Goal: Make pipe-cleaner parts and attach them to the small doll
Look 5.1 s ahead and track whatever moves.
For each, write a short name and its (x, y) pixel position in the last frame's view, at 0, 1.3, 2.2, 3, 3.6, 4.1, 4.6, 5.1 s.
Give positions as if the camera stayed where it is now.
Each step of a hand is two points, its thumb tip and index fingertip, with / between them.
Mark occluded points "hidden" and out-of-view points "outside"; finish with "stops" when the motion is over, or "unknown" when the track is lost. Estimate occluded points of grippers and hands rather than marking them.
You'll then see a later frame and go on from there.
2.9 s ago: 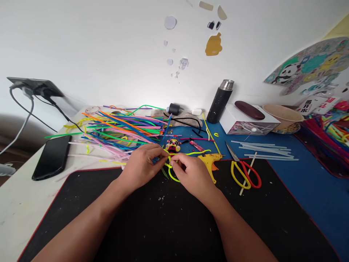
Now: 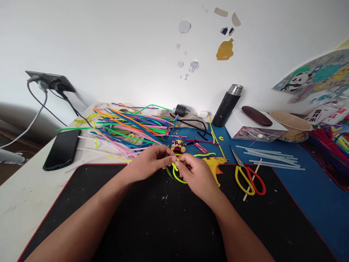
left hand: (179, 159)/(174, 162) (172, 149)/(167, 153) (177, 155)/(170, 159) (177, 156)/(170, 160) (177, 161)/(170, 162) (175, 153)/(167, 158) (177, 155)/(171, 157) (177, 165)/(180, 153)
right hand: (177, 161)/(179, 170) (174, 163)/(174, 168) (177, 162)/(176, 164) (176, 163)/(173, 166) (174, 164)/(170, 168) (178, 159)/(176, 161) (175, 162)/(175, 166) (176, 159)/(176, 165)

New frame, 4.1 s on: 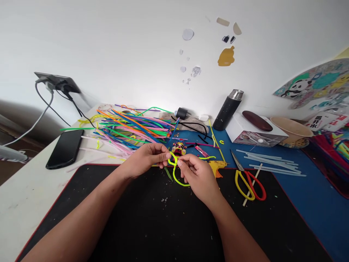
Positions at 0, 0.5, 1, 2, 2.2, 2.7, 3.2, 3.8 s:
left hand: (176, 155)/(168, 160) (178, 157)/(171, 160) (177, 167)/(181, 155) (176, 168)/(178, 160) (176, 168)/(178, 160) (176, 170)/(178, 161) (173, 169)/(177, 160) (172, 165)/(174, 160)
right hand: (179, 161)/(177, 164) (176, 164)/(175, 168) (177, 162)/(177, 167) (173, 164)/(173, 169) (174, 163)/(173, 169) (174, 163)/(175, 172) stops

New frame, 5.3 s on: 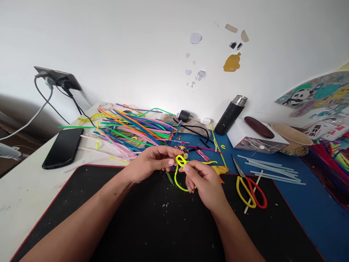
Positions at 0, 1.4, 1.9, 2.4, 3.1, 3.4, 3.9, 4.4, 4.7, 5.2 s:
neon yellow pipe cleaner: (179, 165) (177, 169) (177, 172) stops
left hand: (178, 164)/(184, 154) (177, 165)/(178, 161) (176, 168)/(178, 164) (181, 170)/(178, 167) (180, 168)/(175, 170) (182, 171)/(176, 173) (182, 171)/(176, 173) (185, 173)/(178, 173) (186, 172)/(180, 174) (184, 170)/(180, 170)

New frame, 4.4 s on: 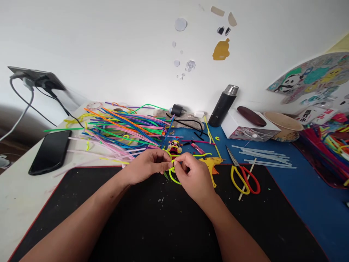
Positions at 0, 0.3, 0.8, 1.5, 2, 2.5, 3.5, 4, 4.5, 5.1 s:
neon yellow pipe cleaner: (171, 169) (171, 169) (171, 168) (173, 166) (173, 165) (173, 167) (172, 163) (172, 164) (172, 161) (172, 160)
left hand: (177, 167)/(171, 168) (178, 166)/(173, 168) (176, 164)/(173, 165) (177, 160)/(174, 162) (174, 157)/(172, 160) (174, 158)/(172, 161) (171, 153)/(169, 156) (174, 156)/(171, 158) (172, 151)/(169, 154) (171, 150)/(169, 155)
right hand: (177, 163)/(176, 165) (178, 163)/(178, 166) (177, 163)/(177, 166) (178, 160)/(178, 163) (176, 157)/(174, 164) (175, 157)/(176, 166) (177, 155)/(178, 164) (174, 158)/(176, 165) stops

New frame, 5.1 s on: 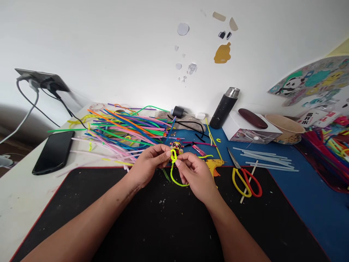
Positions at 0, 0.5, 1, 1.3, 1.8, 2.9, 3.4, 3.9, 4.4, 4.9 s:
neon yellow pipe cleaner: (173, 162) (174, 163) (173, 164) (173, 164) (172, 165) (172, 169) (172, 169) (172, 169) (173, 170) (173, 167)
left hand: (173, 152)/(170, 156) (172, 150)/(171, 156) (172, 153)/(173, 154) (171, 155)/(170, 155) (173, 161)/(171, 161) (175, 162)/(173, 159) (176, 161)/(172, 162) (178, 161)/(172, 162) (181, 168)/(174, 170) (178, 161)/(172, 166)

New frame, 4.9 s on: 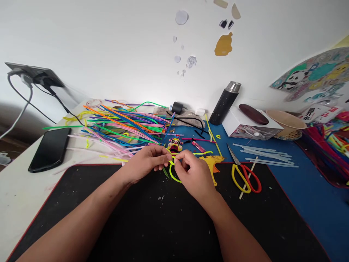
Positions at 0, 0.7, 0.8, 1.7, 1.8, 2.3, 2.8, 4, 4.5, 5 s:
left hand: (177, 158)/(170, 162) (172, 156)/(166, 162) (172, 159)/(167, 163) (173, 154)/(167, 157) (173, 154)/(167, 157) (174, 157)/(167, 161) (175, 156)/(166, 161) (174, 155)/(168, 160) (174, 154)/(168, 159) (173, 162)/(176, 153)
right hand: (177, 161)/(177, 164) (174, 160)/(174, 164) (174, 160)/(174, 164) (175, 160)/(173, 160) (176, 161)/(174, 162) (174, 162)/(169, 165) (173, 162)/(170, 163) (171, 161)/(173, 164) stops

